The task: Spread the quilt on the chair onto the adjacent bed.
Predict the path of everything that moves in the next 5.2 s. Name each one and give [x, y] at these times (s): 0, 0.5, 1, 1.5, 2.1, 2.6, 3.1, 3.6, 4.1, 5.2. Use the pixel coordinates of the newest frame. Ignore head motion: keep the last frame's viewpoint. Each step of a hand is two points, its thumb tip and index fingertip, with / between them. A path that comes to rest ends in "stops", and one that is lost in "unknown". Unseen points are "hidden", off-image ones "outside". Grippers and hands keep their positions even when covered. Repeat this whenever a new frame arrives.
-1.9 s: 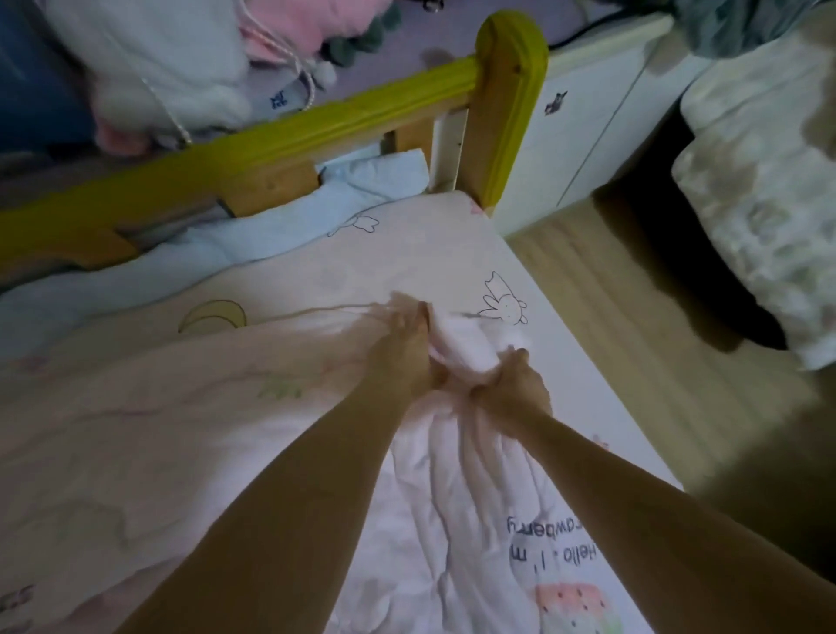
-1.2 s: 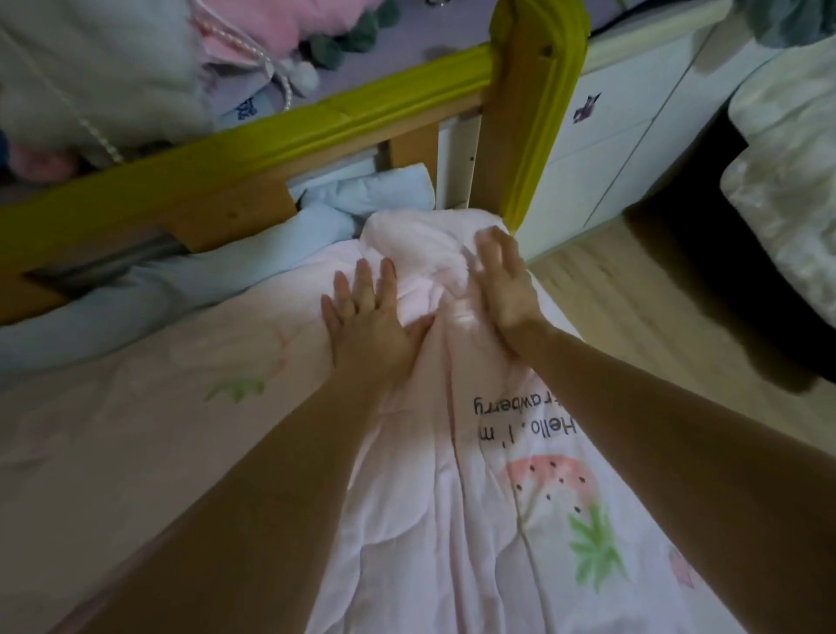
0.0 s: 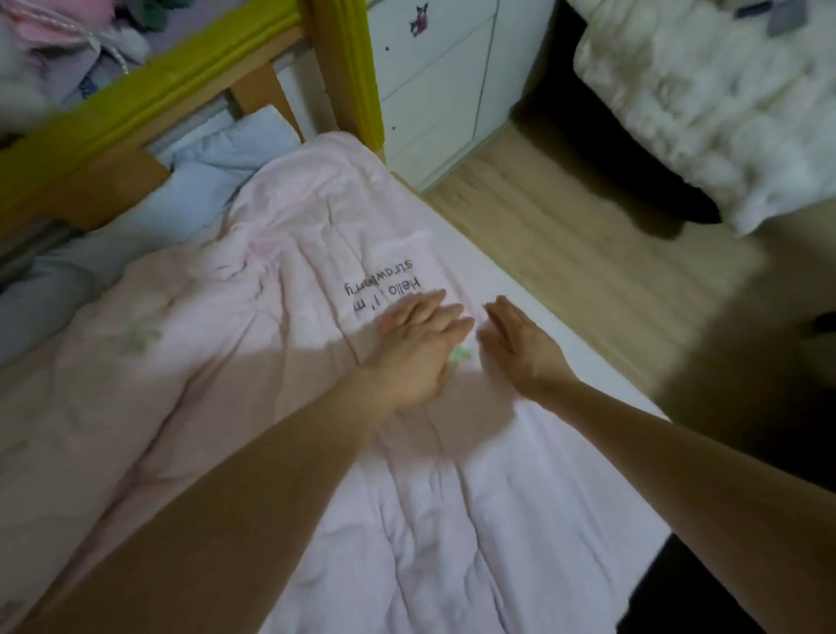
pink strawberry-print quilt: [300, 418] [326, 491] [415, 434] [473, 431] [407, 443] [272, 391] [283, 365] [281, 359] [197, 438] [25, 593]
left hand: [447, 357]/[473, 311] [553, 492]/[568, 486] [639, 465]/[639, 437] [690, 386]/[687, 386] [547, 325]/[535, 288] [264, 254]/[248, 227] [256, 236]/[240, 247] [264, 231]/[245, 207] [50, 350]/[27, 339] outside
right hand: [482, 329]/[488, 302] [549, 589]/[570, 561] [687, 523]/[673, 542] [757, 433]/[740, 460] [638, 370]/[616, 369] [375, 204]/[359, 176] [315, 180]/[305, 169] [312, 176]/[309, 140] [194, 251]/[174, 240] outside

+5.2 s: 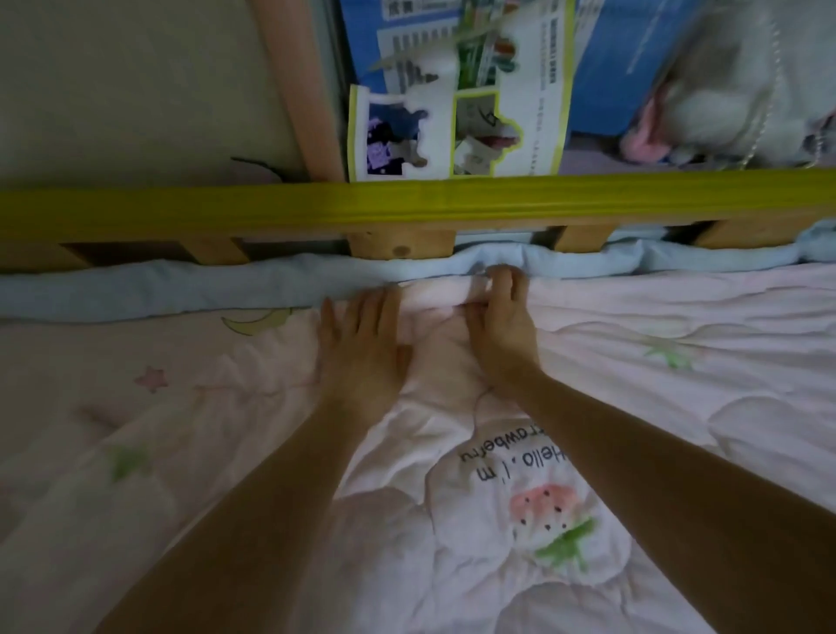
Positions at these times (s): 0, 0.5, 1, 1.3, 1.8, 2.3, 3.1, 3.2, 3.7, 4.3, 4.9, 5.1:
pink strawberry-print quilt: [457, 497] [383, 523] [344, 526] [333, 489] [232, 514] [74, 487] [79, 506] [88, 506] [83, 553] outside outside outside
left hand: [400, 354]/[379, 315] [225, 394]/[240, 405] [215, 451]/[205, 447] [181, 367]/[133, 314] [35, 487]/[27, 488] outside outside outside outside outside outside outside
right hand: [472, 303]/[486, 270] [297, 364]/[294, 331] [280, 366]/[280, 354] [283, 315]/[279, 285] [28, 379]/[49, 354] [29, 301]/[26, 288] [16, 353]/[12, 332] [21, 352]/[30, 341] outside outside outside outside

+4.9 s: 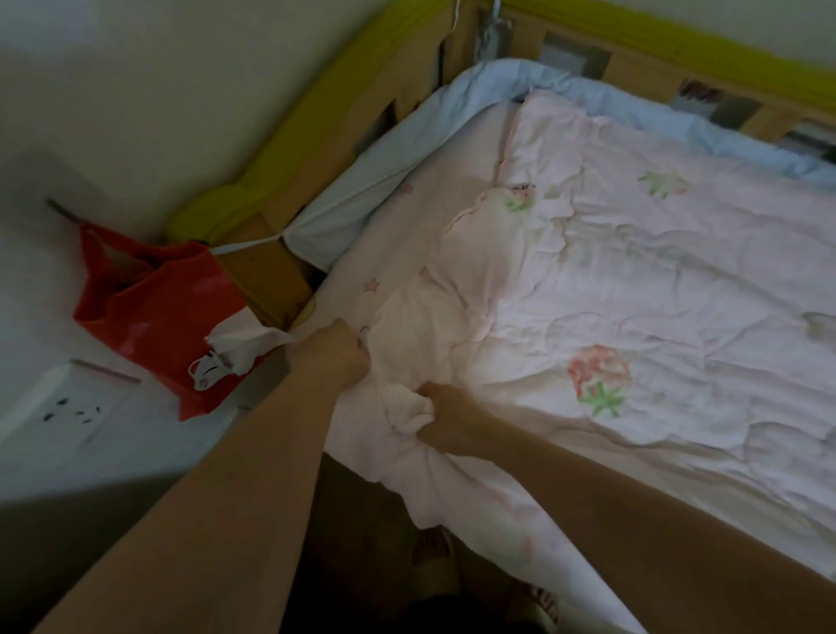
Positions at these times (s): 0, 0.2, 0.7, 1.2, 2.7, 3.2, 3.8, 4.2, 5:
pink strawberry-print quilt: [640, 340] [632, 343] [611, 317] [596, 275] [584, 324] [648, 370] [817, 463] [795, 459] [772, 558]
left hand: [365, 345]/[342, 342] [393, 366]/[369, 362] [424, 280]/[386, 267] [514, 195]/[473, 202] [390, 364]/[379, 376] [454, 414]/[437, 366] [579, 555]/[560, 525] [590, 568]/[566, 563] outside
right hand: [414, 422]/[413, 397] [420, 404]/[424, 400] [458, 259]/[458, 264] [530, 145]/[525, 116] [432, 372]/[438, 328] [479, 438]/[477, 403] [697, 532]/[676, 495] [704, 526]/[688, 504] outside/[619, 574]

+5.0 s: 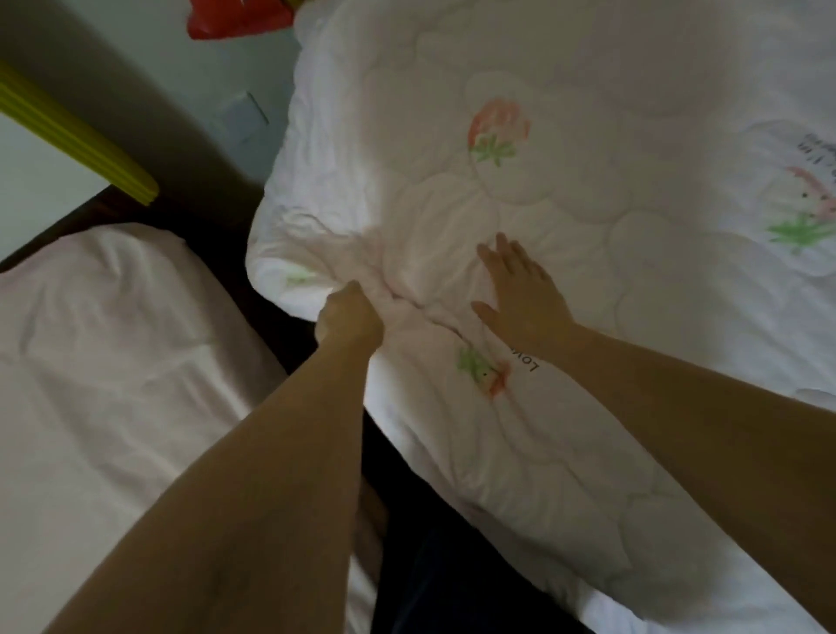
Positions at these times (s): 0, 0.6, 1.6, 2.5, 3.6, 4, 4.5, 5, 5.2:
pink strawberry-print quilt: [614, 248] [589, 158] [519, 29] [779, 236] outside outside outside outside outside
left hand: [365, 317]/[350, 285] [361, 201]/[319, 199] [313, 45]/[293, 19] [784, 314]/[826, 289] [748, 453]/[811, 451] outside outside outside outside
right hand: [474, 297]/[485, 240] [430, 211]/[431, 168] [356, 47]/[352, 39] [776, 375]/[827, 374] [727, 601]/[719, 595] outside outside outside outside

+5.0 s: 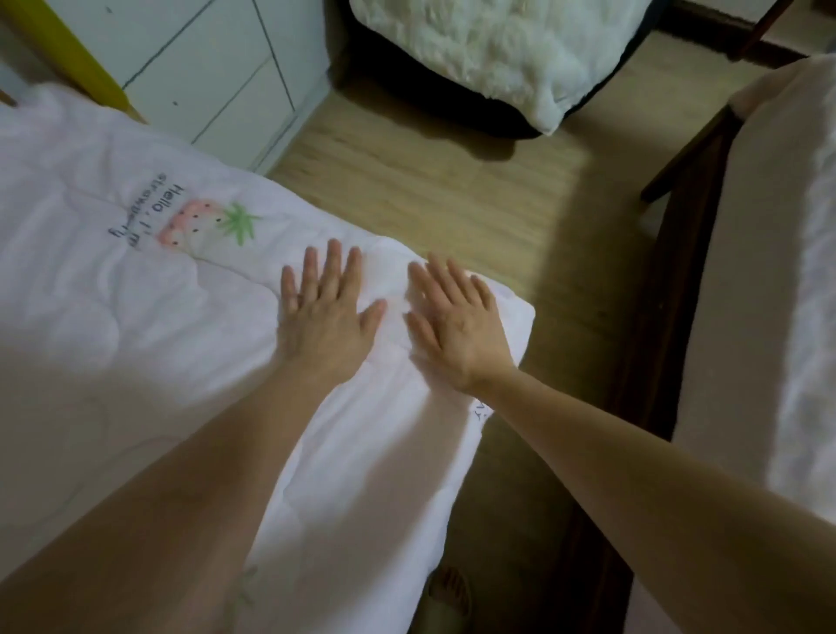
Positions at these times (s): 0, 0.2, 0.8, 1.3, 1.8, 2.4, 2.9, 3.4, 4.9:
pink strawberry-print quilt: [196, 366] [108, 371] [60, 347] [60, 323] [61, 335] outside outside outside outside
left hand: [382, 295]/[355, 246] [300, 277]/[277, 233] [2, 210]/outside outside [21, 193]/outside outside outside outside outside
right hand: [420, 304]/[428, 261] [400, 282]/[419, 263] [81, 158]/[54, 130] [47, 138]/[42, 129] [26, 163]/[23, 122] outside outside outside outside

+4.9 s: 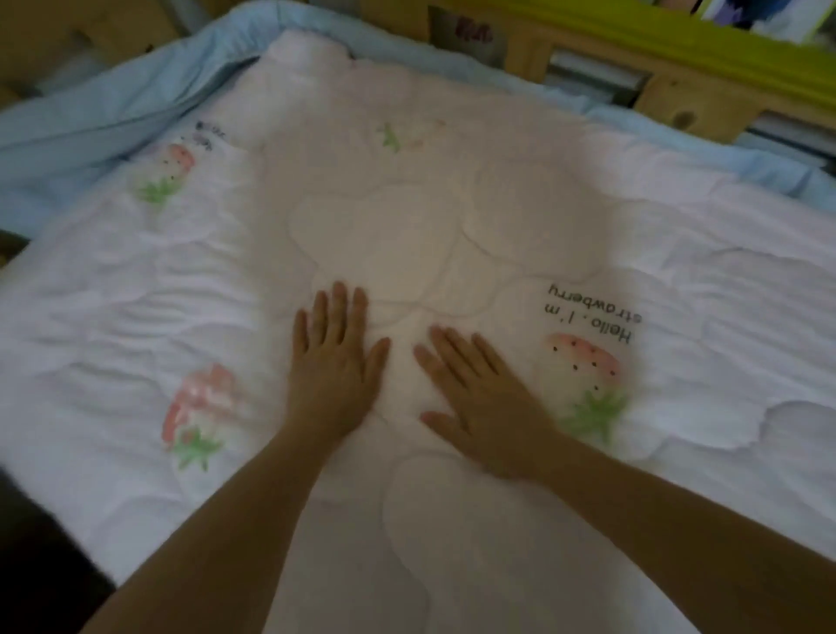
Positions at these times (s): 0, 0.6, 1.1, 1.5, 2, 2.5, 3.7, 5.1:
pink strawberry-print quilt: [483, 327] [432, 405] [281, 333] [288, 285] [290, 291] [275, 331] [581, 535] outside
left hand: [382, 344]/[356, 297] [209, 433]/[159, 394] [89, 321]/[33, 300] [208, 252]/[189, 224] [202, 253]/[184, 222] [114, 377]/[72, 352] outside outside
right hand: [425, 409]/[426, 347] [320, 501]/[303, 424] [188, 305]/[198, 257] [241, 214]/[242, 177] [214, 203]/[224, 168] [158, 359]/[151, 316] [669, 513]/[668, 443] outside

